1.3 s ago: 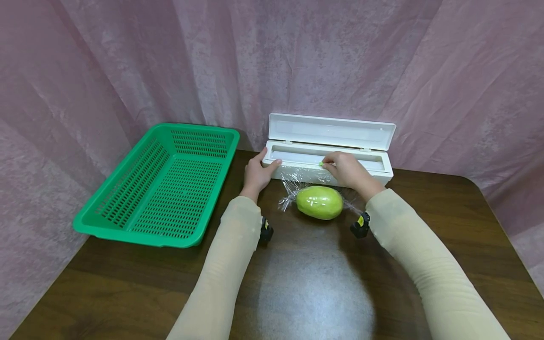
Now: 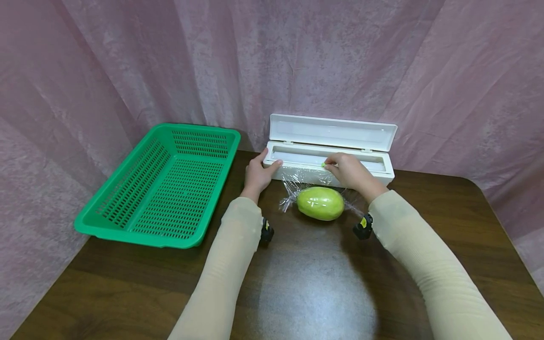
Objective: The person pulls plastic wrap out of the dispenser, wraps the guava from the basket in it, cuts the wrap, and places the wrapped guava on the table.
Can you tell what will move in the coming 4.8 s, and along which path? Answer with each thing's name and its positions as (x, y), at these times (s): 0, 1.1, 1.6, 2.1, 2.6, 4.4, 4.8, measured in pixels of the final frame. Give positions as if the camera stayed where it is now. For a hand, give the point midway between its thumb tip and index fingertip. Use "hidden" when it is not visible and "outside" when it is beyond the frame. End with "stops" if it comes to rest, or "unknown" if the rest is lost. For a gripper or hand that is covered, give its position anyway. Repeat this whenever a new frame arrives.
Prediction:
small green slide cutter: (324, 165) (326, 165) (327, 166) (329, 166) (331, 166) (338, 167) (339, 167)
right hand: (322, 166) (324, 166) (326, 166) (328, 166) (330, 167) (337, 168) (338, 168)

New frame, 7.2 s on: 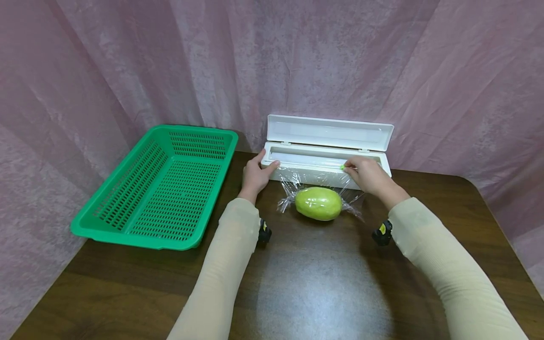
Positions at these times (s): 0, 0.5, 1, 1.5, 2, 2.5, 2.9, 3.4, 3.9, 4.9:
small green slide cutter: (343, 167) (344, 168) (345, 168) (346, 168) (348, 168) (350, 169) stops

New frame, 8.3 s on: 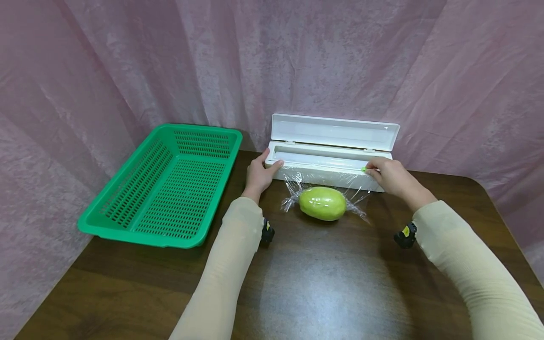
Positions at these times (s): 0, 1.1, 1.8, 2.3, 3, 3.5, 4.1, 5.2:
small green slide cutter: (365, 170) (368, 170) (377, 171) (378, 171) (382, 171) (386, 172) (394, 171) hidden
right hand: (363, 171) (367, 171) (376, 168) (372, 171) (376, 169) (380, 169) (382, 169) (377, 182)

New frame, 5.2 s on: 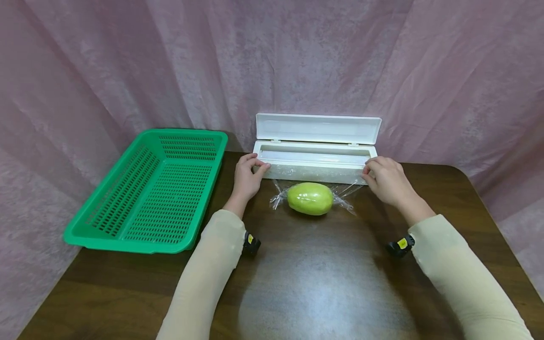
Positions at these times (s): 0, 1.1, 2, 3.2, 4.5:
left hand: (265, 166) (269, 184) (315, 196) stops
right hand: (361, 175) (360, 195) (337, 199) (331, 194) (330, 183)

